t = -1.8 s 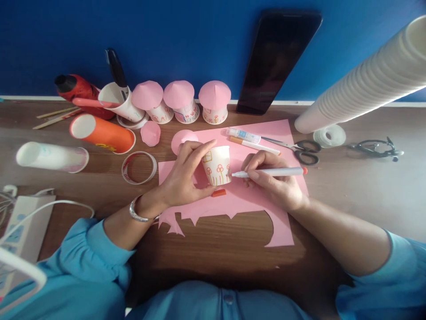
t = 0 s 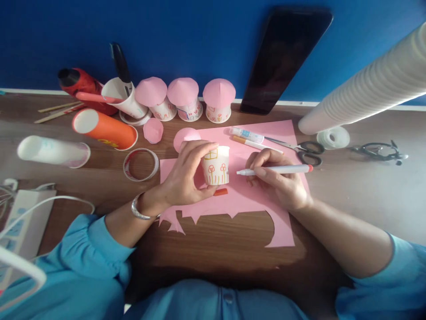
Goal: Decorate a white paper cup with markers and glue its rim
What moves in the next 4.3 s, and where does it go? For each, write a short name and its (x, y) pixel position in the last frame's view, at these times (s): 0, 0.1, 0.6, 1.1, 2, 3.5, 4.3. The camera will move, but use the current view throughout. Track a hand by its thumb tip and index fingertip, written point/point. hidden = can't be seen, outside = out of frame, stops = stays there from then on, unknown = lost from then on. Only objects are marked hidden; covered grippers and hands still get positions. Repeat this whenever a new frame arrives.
white marker with red end: (275, 170) (275, 171) (269, 177) (268, 177) (268, 176) (273, 170) (273, 165)
left hand: (216, 180)/(220, 146) (217, 182)/(223, 147) (226, 184)/(223, 142) (224, 184)/(224, 139) (226, 184)/(225, 140) (219, 179)/(225, 141) (215, 177)/(222, 141)
right hand: (254, 169)/(256, 174) (252, 169)/(255, 174) (245, 178)/(248, 180) (243, 176)/(247, 179) (243, 176)/(246, 177) (251, 168)/(253, 173) (258, 162)/(255, 166)

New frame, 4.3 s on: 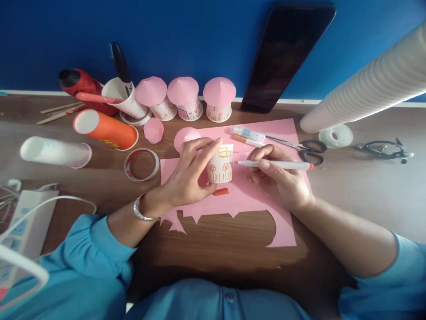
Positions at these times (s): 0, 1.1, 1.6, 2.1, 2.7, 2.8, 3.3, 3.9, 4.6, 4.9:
white paper cup with flower drawings: (221, 164) (212, 159) (215, 158) (215, 157) (214, 154) (209, 153) (216, 154) (208, 154) (205, 153) (211, 160)
white marker with red end: (274, 164) (274, 165) (273, 166) (274, 165) (281, 159) (280, 158) (283, 165) (279, 171) (257, 174) (257, 172)
left hand: (216, 177)/(222, 140) (212, 173)/(213, 134) (209, 172)/(220, 143) (209, 171)/(216, 137) (227, 195)/(206, 132) (221, 184)/(198, 123) (221, 177)/(207, 139) (216, 172)/(207, 128) (204, 163)/(205, 123) (212, 172)/(207, 128)
right hand: (259, 161)/(256, 165) (256, 162)/(254, 164) (256, 162)/(253, 164) (257, 162)/(254, 164) (266, 151)/(256, 151) (265, 150)/(256, 151) (257, 158)/(257, 154) (251, 165)/(252, 159) (245, 180)/(231, 165) (242, 179)/(231, 165)

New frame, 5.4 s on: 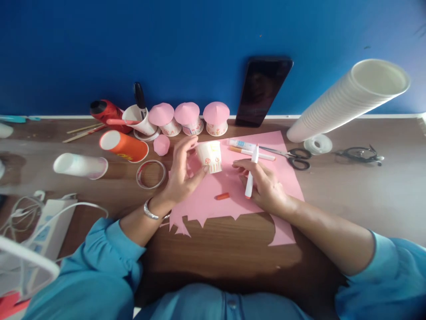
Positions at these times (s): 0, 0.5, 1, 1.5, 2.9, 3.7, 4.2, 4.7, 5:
white paper cup with flower drawings: (210, 156) (204, 157) (204, 157) (204, 157) (216, 169) (208, 179) stops
white marker with red end: (252, 172) (265, 199) (282, 185) (262, 192) (241, 195) stops
red marker cap: (222, 196) (222, 193) (223, 187) (225, 192) (228, 175) stops
white and blue glue tube: (242, 145) (242, 145) (242, 145) (242, 145) (242, 145) (242, 147) (228, 167) (234, 162) (242, 156)
clear plastic glue cap: (229, 142) (229, 142) (229, 142) (229, 142) (229, 142) (226, 143) (212, 168) (207, 166) hidden
left hand: (208, 168)/(196, 138) (225, 196)/(220, 193) (224, 191)/(226, 187) (226, 194)/(230, 190) (223, 191)/(212, 147) (202, 164)/(204, 145) (217, 176)/(217, 161) (215, 173)/(216, 161) (193, 151)/(202, 149)
right hand: (244, 177)/(233, 167) (243, 190)/(231, 175) (265, 183)/(266, 185) (245, 195)/(247, 192) (255, 180)/(243, 177) (242, 149)/(233, 144) (226, 170)/(222, 168) (238, 160)/(229, 157) (243, 156)/(239, 152)

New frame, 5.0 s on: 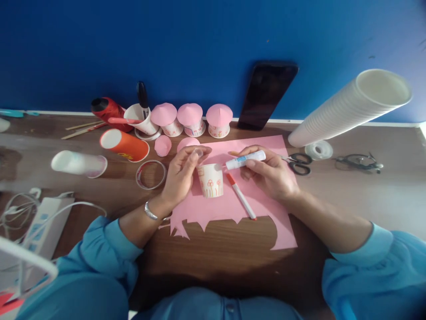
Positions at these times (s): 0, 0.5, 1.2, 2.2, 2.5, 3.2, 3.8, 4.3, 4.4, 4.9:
white paper cup with flower drawings: (211, 180) (222, 178) (222, 179) (219, 182) (222, 184) (224, 188) (225, 192) (225, 195) stops
white and blue glue tube: (245, 160) (249, 162) (249, 164) (264, 158) (247, 195) (240, 197) (242, 190) (241, 196) (244, 191) (248, 172)
left hand: (196, 153)/(204, 150) (210, 159)/(213, 142) (224, 185)/(217, 170) (229, 197)/(226, 171) (231, 200)/(223, 176) (233, 203)/(229, 180) (233, 204)/(230, 180) (232, 204)/(229, 184) (232, 202)/(230, 184) (228, 201)/(233, 181)
right hand: (247, 160)/(242, 156) (247, 156)/(246, 160) (249, 155)/(249, 164) (263, 158)/(257, 156) (239, 203)/(237, 195) (234, 205)/(233, 197) (234, 195)/(235, 190) (233, 201)/(234, 196) (233, 196)/(234, 192) (240, 174)/(241, 175)

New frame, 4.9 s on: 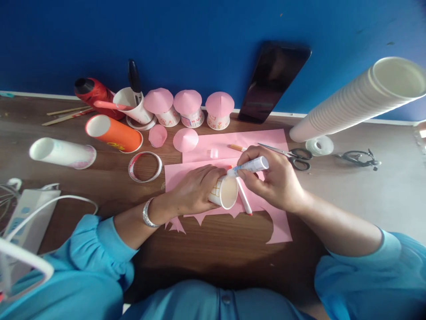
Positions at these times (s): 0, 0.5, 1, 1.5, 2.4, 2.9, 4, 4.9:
white paper cup with flower drawings: (224, 192) (219, 186) (212, 179) (207, 165) (209, 166) (213, 169) (219, 176) (223, 185)
white and blue glue tube: (249, 166) (251, 161) (253, 165) (257, 157) (245, 176) (242, 189) (241, 192) (243, 183)
left hand: (226, 196)/(232, 176) (222, 191)/(224, 169) (220, 188)/(216, 161) (224, 187)/(217, 171) (230, 185)/(213, 166) (226, 184)/(210, 158) (230, 194)/(217, 160) (230, 193)/(227, 171)
right hand: (240, 169)/(241, 169) (242, 162)/(244, 162) (240, 164)/(246, 167) (252, 160)/(251, 153) (238, 182)/(237, 177) (233, 193)/(234, 188) (232, 196)/(229, 192) (234, 186)/(233, 183)

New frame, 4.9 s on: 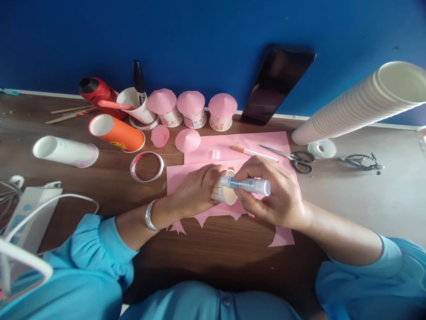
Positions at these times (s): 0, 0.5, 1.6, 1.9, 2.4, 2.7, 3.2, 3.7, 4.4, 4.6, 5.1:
white paper cup with flower drawings: (224, 187) (225, 188) (216, 179) (212, 174) (214, 170) (220, 179) (224, 184) (221, 180) (217, 176) (217, 175) (219, 178)
white and blue glue tube: (246, 185) (250, 164) (254, 161) (255, 164) (256, 171) (249, 169) (243, 172) (242, 187) (246, 188) stops
left hand: (232, 194)/(228, 173) (222, 188)/(226, 175) (226, 197)/(217, 163) (225, 190)/(215, 161) (227, 186)/(213, 156) (226, 191)/(220, 162) (226, 192)/(226, 169) (227, 193)/(224, 166) (226, 193)/(218, 160) (227, 192)/(217, 158) (229, 197)/(220, 164)
right hand: (236, 187)/(235, 185) (242, 167)/(242, 166) (243, 162)/(247, 162) (243, 164)/(246, 166) (245, 176)/(247, 174) (239, 175)/(240, 168) (235, 179)/(233, 172) (232, 194)/(232, 189) (236, 192)/(234, 190) (238, 189)/(236, 188) (239, 196)/(237, 190)

